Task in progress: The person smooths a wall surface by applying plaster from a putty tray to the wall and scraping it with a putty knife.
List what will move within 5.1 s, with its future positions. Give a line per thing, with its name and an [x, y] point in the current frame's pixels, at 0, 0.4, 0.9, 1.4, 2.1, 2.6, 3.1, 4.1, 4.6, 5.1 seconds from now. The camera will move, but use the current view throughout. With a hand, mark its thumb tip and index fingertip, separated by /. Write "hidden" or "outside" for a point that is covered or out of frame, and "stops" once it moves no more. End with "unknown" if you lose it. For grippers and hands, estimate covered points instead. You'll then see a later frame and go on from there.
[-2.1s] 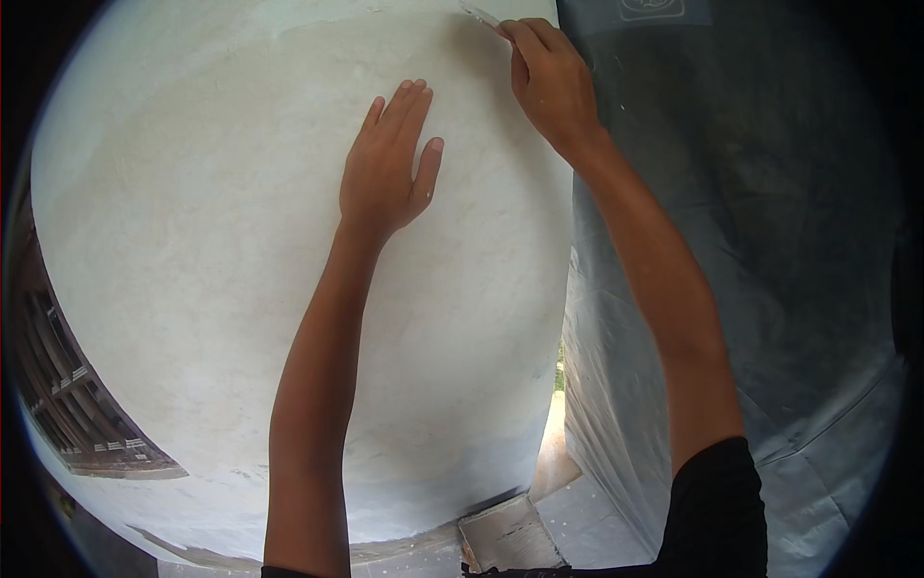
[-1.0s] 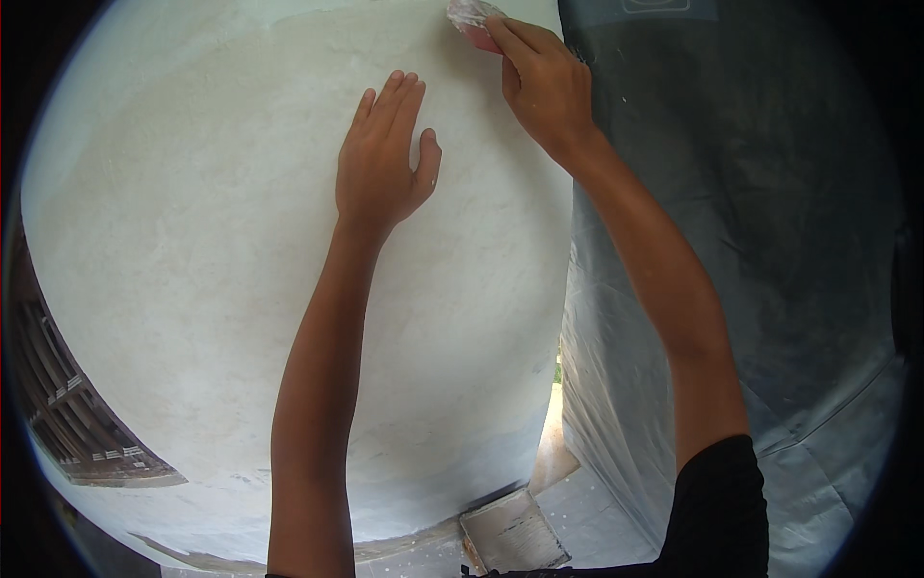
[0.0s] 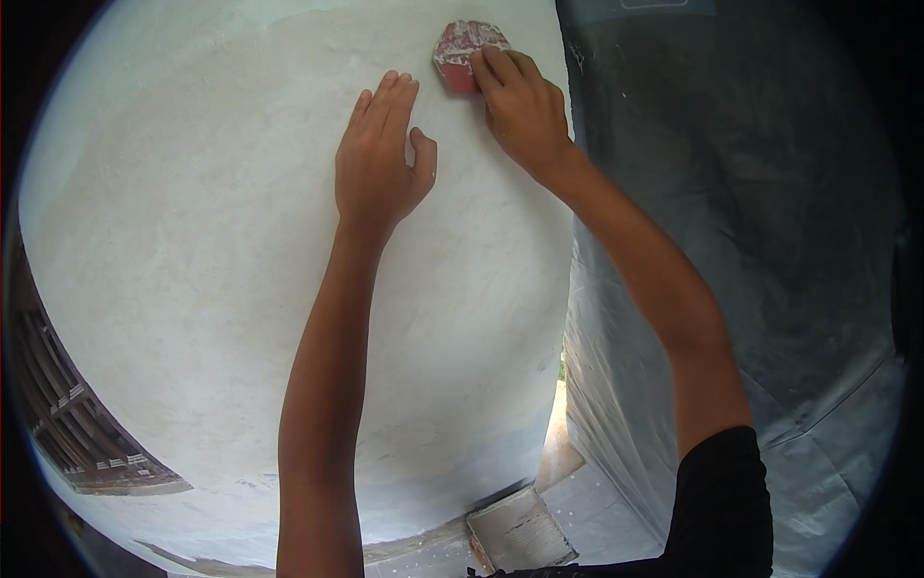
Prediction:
red plastic putty knife: [469, 56] [478, 30] [483, 73] [480, 33] [463, 45] [485, 22] [475, 86] [472, 34] [489, 22] [485, 55]
right hand: [491, 88]/[477, 52] [510, 61]/[495, 30] [500, 106]/[486, 79] [502, 62]/[490, 35] [491, 78]/[473, 42] [508, 44]/[494, 19] [506, 119]/[491, 85] [501, 67]/[482, 37] [515, 44]/[502, 23] [516, 94]/[499, 62]

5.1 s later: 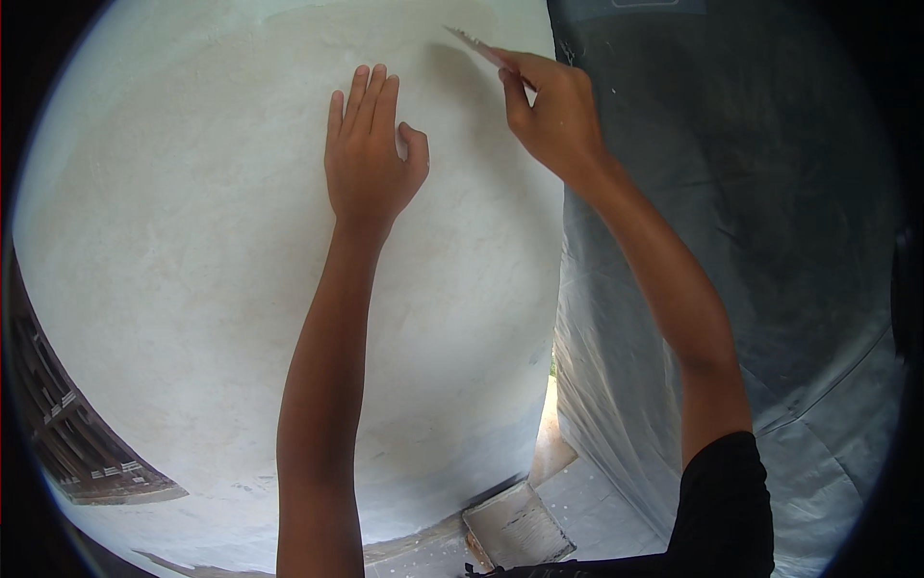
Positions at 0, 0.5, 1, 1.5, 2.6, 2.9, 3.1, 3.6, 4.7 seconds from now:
red plastic putty knife: [482, 51] [451, 78] [474, 30] [512, 25] [480, 89] [523, 17] [480, 34] [541, 22] [489, 41]
right hand: [512, 90]/[496, 58] [491, 97]/[473, 74] [499, 58]/[490, 31] [531, 63]/[519, 26] [511, 120]/[497, 90] [537, 44]/[527, 25] [507, 66]/[492, 35] [549, 47]/[541, 33] [513, 65]/[504, 44]

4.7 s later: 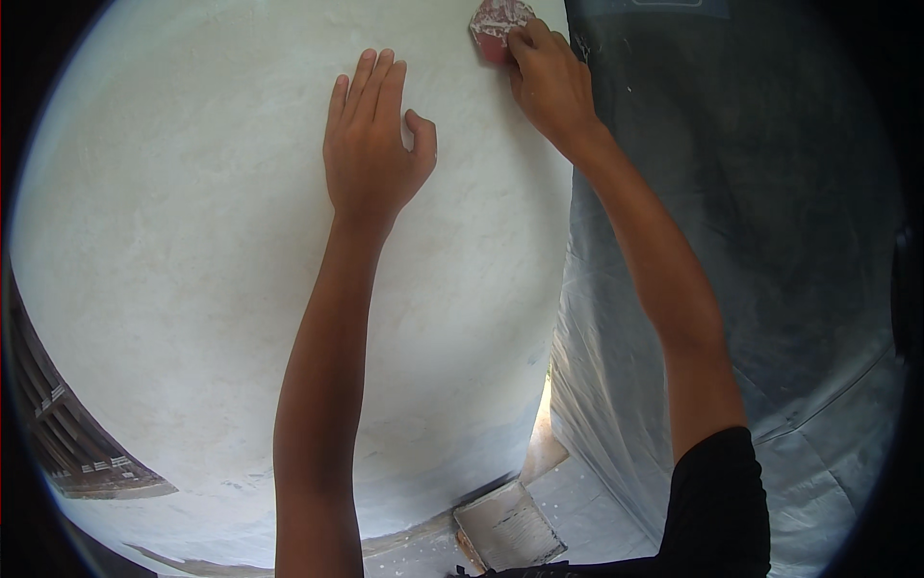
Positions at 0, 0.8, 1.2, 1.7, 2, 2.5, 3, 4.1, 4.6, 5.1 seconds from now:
red plastic putty knife: [500, 29] [503, 47] [530, 14] [496, 51] [480, 51] [467, 22] [503, 12] [482, 17] [470, 81] [482, 84]
right hand: [523, 54]/[515, 33] [520, 81]/[513, 57] [541, 52]/[536, 24] [515, 94]/[509, 64] [500, 87]/[492, 56] [489, 57]/[480, 28] [516, 48]/[506, 16] [494, 63]/[481, 30] [490, 113]/[478, 82] [497, 119]/[483, 80]

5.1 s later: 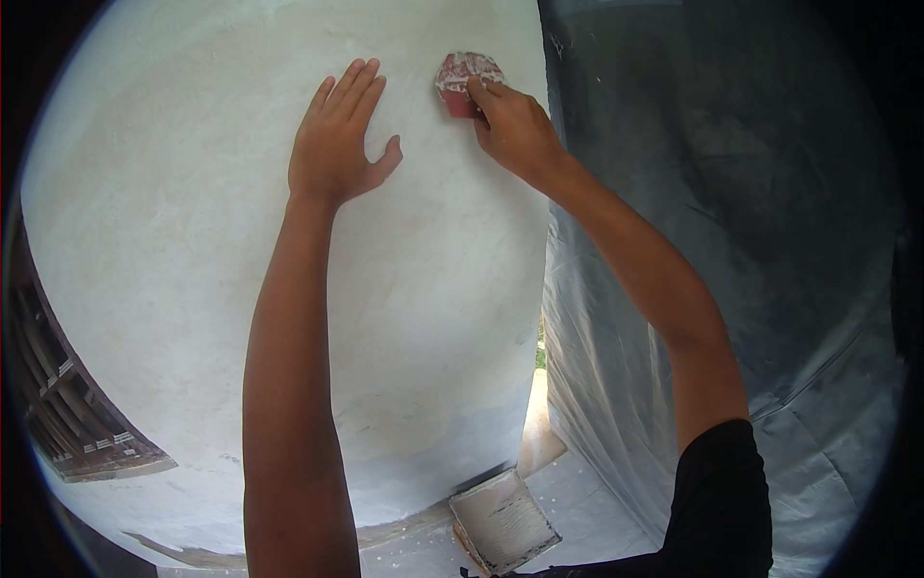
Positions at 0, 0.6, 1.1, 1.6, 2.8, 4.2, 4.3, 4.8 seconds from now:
red plastic putty knife: [468, 84] [478, 82] [481, 60] [471, 44] [448, 74] [542, 461] [536, 478] [509, 535]
left hand: [381, 132]/[384, 76] [384, 130]/[386, 74] [387, 132]/[388, 74] [390, 131]/[390, 74] [385, 130]/[386, 76] [483, 466]/[480, 436] [483, 480]/[480, 452] [473, 523]/[471, 508]
right hand: [482, 114]/[468, 80] [489, 113]/[484, 89] [493, 87]/[485, 64] [484, 69]/[478, 56] [472, 99]/[463, 88] [547, 465]/[549, 459] [541, 483]/[546, 478] [513, 538]/[520, 538]

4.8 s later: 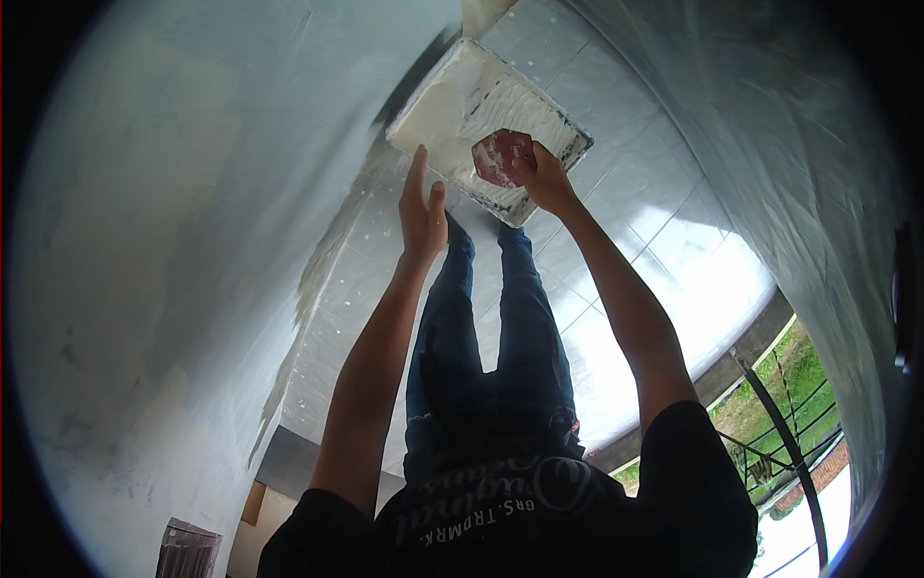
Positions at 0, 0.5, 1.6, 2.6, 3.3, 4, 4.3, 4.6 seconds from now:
red plastic putty knife: [502, 158] [492, 171] [485, 172] [542, 126] hidden hidden hidden hidden
left hand: [441, 182]/[420, 147] [449, 193]/[432, 168] [446, 206]/[428, 181] [398, 265]/[347, 146] unknown
right hand: [512, 161]/[519, 155] [502, 170]/[506, 162] [492, 170]/[487, 158] [566, 128]/[539, 90] unknown

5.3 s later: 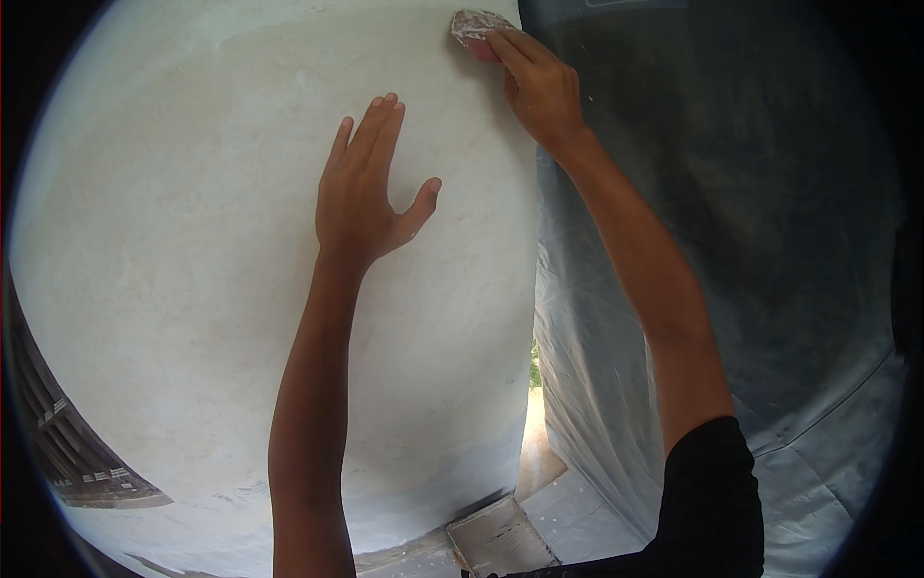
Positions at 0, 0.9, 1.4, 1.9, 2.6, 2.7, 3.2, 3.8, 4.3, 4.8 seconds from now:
red plastic putty knife: [481, 35] [481, 59] [494, 23] [487, 44] [504, 22] [491, 46] [517, 62] [518, 67] [497, 77] [552, 46]
left hand: [420, 173]/[404, 102] [426, 178]/[410, 106] [427, 180]/[414, 111] stops
right hand: [510, 64]/[496, 36] [507, 88]/[489, 59] [522, 51]/[505, 26] [517, 80]/[500, 48] [523, 47]/[512, 24] [514, 74]/[498, 43] [524, 108]/[517, 67] [526, 98]/[518, 82] [513, 110]/[504, 77] [549, 68]/[544, 56]

